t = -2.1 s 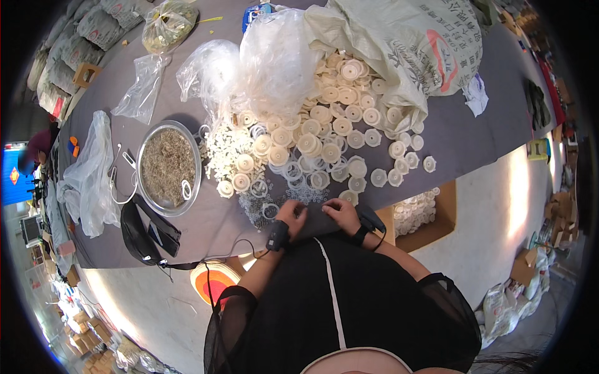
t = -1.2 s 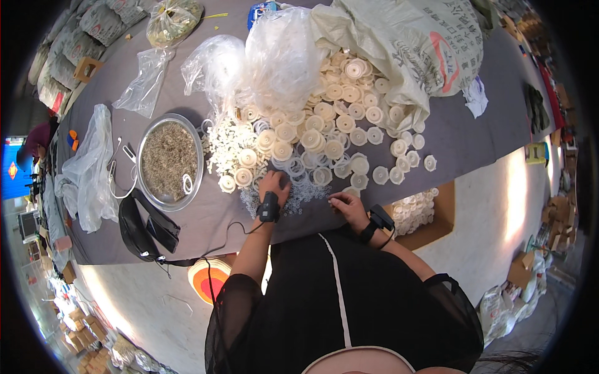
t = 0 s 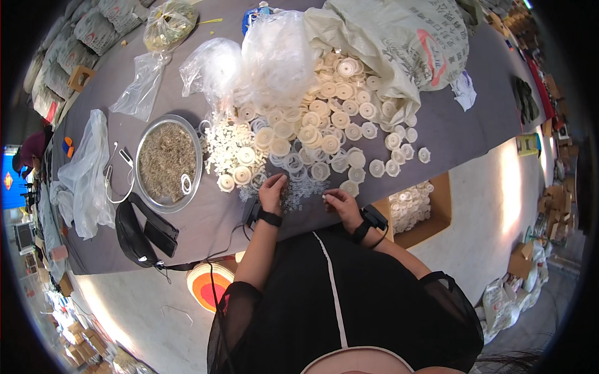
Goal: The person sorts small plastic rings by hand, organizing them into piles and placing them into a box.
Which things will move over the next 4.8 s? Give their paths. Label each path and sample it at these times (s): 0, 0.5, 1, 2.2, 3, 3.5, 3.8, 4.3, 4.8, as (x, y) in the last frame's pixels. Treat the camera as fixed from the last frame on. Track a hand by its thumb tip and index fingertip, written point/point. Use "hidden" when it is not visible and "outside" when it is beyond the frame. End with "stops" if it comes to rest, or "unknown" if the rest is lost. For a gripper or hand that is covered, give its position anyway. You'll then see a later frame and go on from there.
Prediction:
cream plastic disc cap: hidden hidden hidden (364, 146) (354, 162) (329, 181) (327, 190) (327, 187) (315, 199)
small white plastic insert: (324, 196) (316, 188) (339, 178) (401, 168) (355, 164) hidden hidden hidden hidden
left hand: (284, 178)/(283, 175) (305, 184)/(307, 181) (333, 176)/(334, 175) (381, 150)/(380, 144) (353, 164)/(350, 156) (326, 185)/(324, 176) (287, 185)/(286, 180) (273, 176)/(272, 172) (308, 190)/(309, 186)
right hand: (327, 196)/(324, 195) (321, 190)/(319, 185) (344, 181)/(342, 176) (406, 168)/(403, 166) (363, 166)/(361, 162) (331, 182)/(330, 174) (330, 188)/(328, 184) (331, 189)/(332, 181) (328, 197)/(321, 188)

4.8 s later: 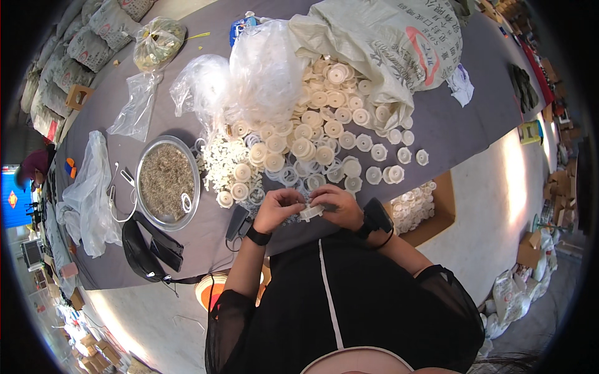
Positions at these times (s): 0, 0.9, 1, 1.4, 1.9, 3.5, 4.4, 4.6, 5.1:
cream plastic disc cap: (311, 212) (310, 218) (311, 216) (314, 216) (291, 199) (262, 182) stops
small white plastic insert: hidden hidden hidden hidden hidden hidden hidden (289, 209) (335, 194)
left hand: (302, 205)/(303, 201) (302, 211)/(304, 206) (303, 213)/(306, 206) (306, 226)/(308, 209) (284, 202)/(281, 194) (271, 220)/(269, 211) (260, 199)/(257, 194) (286, 209)/(284, 206) (294, 204)/(290, 198)
right hand: (322, 211)/(314, 204) (321, 218)/(313, 210) (321, 218)/(314, 209) (324, 217)/(318, 209) (315, 209)/(313, 195) (294, 224)/(291, 214) (296, 222)/(295, 215) (294, 208)/(289, 207) (339, 195)/(334, 194)

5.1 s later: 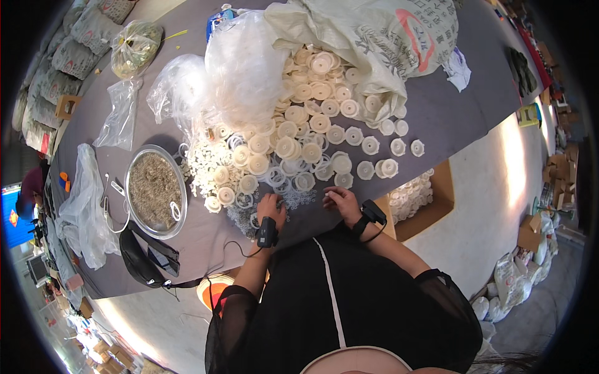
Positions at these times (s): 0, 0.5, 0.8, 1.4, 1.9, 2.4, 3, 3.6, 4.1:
cream plastic disc cap: (342, 165) (342, 165) (342, 165) (342, 165) hidden hidden (371, 160) (332, 170) (299, 186)
small white plastic insert: (326, 192) (311, 194) (304, 194) (311, 187) (368, 163) (381, 164) (379, 167) hidden hidden
left hand: (284, 204)/(279, 198) (297, 207)/(293, 198) (295, 197)/(290, 189) (307, 187)/(310, 182) (367, 162)/(369, 158) (379, 158)/(380, 159) (364, 159)/(364, 149) (327, 174)/(322, 165) (293, 192)/(288, 183)
right hand: (329, 193)/(324, 191) (314, 196)/(312, 192) (307, 196)/(305, 193) (318, 188)/(314, 183) (373, 167)/(369, 161) (385, 168)/(383, 162) (383, 168)/(381, 165) (338, 178)/(335, 174) (304, 193)/(307, 178)

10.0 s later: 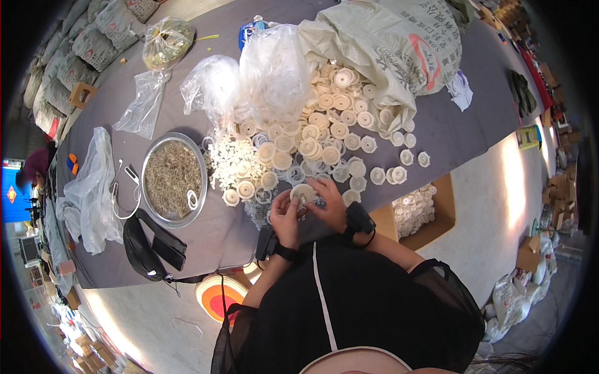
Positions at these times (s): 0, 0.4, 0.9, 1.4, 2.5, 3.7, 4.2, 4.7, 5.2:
cream plastic disc cap: (302, 194) (301, 195) (303, 194) (307, 195) (326, 202) (314, 217) (315, 211) (314, 204) (326, 207)
left hand: (296, 199)/(291, 192) (295, 199)/(289, 192) (298, 199)/(292, 192) (302, 203)/(296, 194) (308, 199)/(306, 197) (306, 217)/(308, 211) (308, 216)/(311, 208) (308, 206)/(308, 200) (322, 205)/(322, 202)
right hand: (309, 202)/(309, 186) (310, 207)/(306, 199) (308, 200)/(308, 193) (308, 199)/(307, 190) (331, 204)/(332, 196) (321, 221)/(318, 211) (318, 216)/(319, 207) (317, 209)/(320, 200) (329, 212)/(333, 205)

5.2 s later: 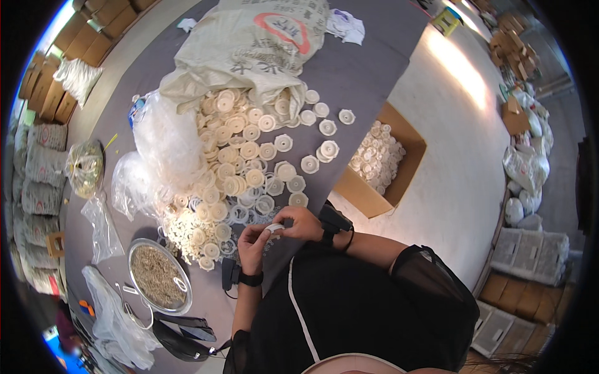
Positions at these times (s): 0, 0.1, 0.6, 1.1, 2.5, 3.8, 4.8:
cream plastic disc cap: (274, 229) (277, 227) (270, 230) (255, 231) (224, 232) stops
left hand: (267, 232)/(266, 228) (270, 229)/(268, 226) (268, 238)/(262, 222) (254, 243)/(246, 234) (242, 237)/(238, 233) (237, 270)/(233, 268) (242, 262)/(237, 257)
right hand: (277, 233)/(277, 224) (280, 232)/(280, 223) (277, 231)/(273, 224) (258, 238)/(255, 229) (278, 235)/(278, 232) (242, 247)/(240, 240) (238, 258)/(239, 257)

